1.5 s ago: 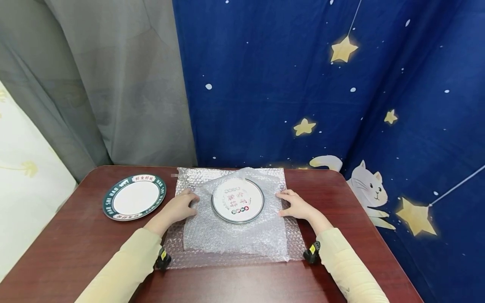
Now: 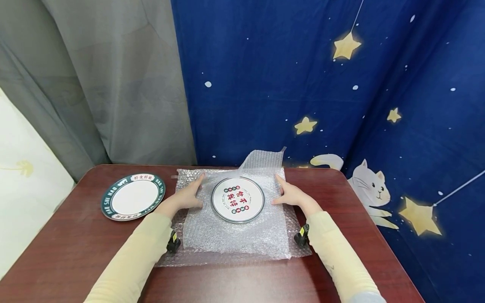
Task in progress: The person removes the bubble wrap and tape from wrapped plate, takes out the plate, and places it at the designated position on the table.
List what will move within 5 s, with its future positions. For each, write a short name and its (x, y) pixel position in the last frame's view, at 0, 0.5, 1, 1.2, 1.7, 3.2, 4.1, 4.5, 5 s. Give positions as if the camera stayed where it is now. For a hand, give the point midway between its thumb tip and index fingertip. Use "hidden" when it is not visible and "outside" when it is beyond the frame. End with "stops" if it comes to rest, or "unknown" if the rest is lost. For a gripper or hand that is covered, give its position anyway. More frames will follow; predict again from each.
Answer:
right hand: (269, 188) (269, 186) (268, 188) (269, 190) (271, 195) stops

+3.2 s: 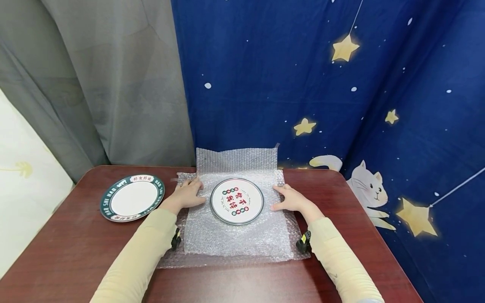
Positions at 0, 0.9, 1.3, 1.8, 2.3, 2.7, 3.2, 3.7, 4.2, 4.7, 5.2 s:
left hand: (198, 194) (201, 193) (200, 193) (199, 191) (203, 191) (205, 196) (208, 201) stops

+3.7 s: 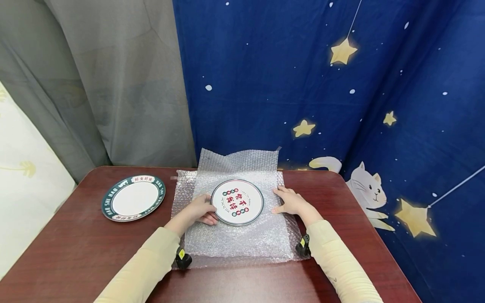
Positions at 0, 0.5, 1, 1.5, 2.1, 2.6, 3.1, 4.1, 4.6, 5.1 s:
white plate with red characters: (236, 202) (236, 202) (237, 202) (236, 203) (237, 200) (235, 199) (231, 198) (212, 193) (202, 191) (193, 188)
left hand: (210, 204) (210, 204) (210, 204) (210, 204) (209, 202) (206, 202) (202, 201) (182, 200) (172, 199) (160, 198)

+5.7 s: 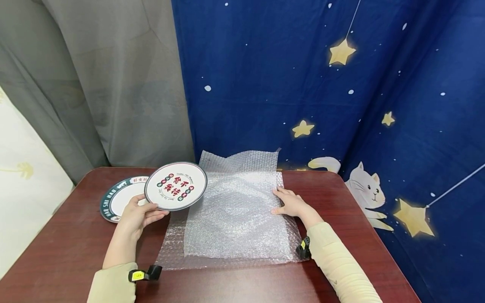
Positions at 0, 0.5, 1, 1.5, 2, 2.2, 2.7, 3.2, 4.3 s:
white plate with red characters: (176, 186) (160, 184) (149, 183) (139, 187) (134, 190) (132, 192) (130, 195) stops
left hand: (146, 199) (134, 199) (121, 200) (110, 205) (106, 208) (105, 211) (104, 214) stops

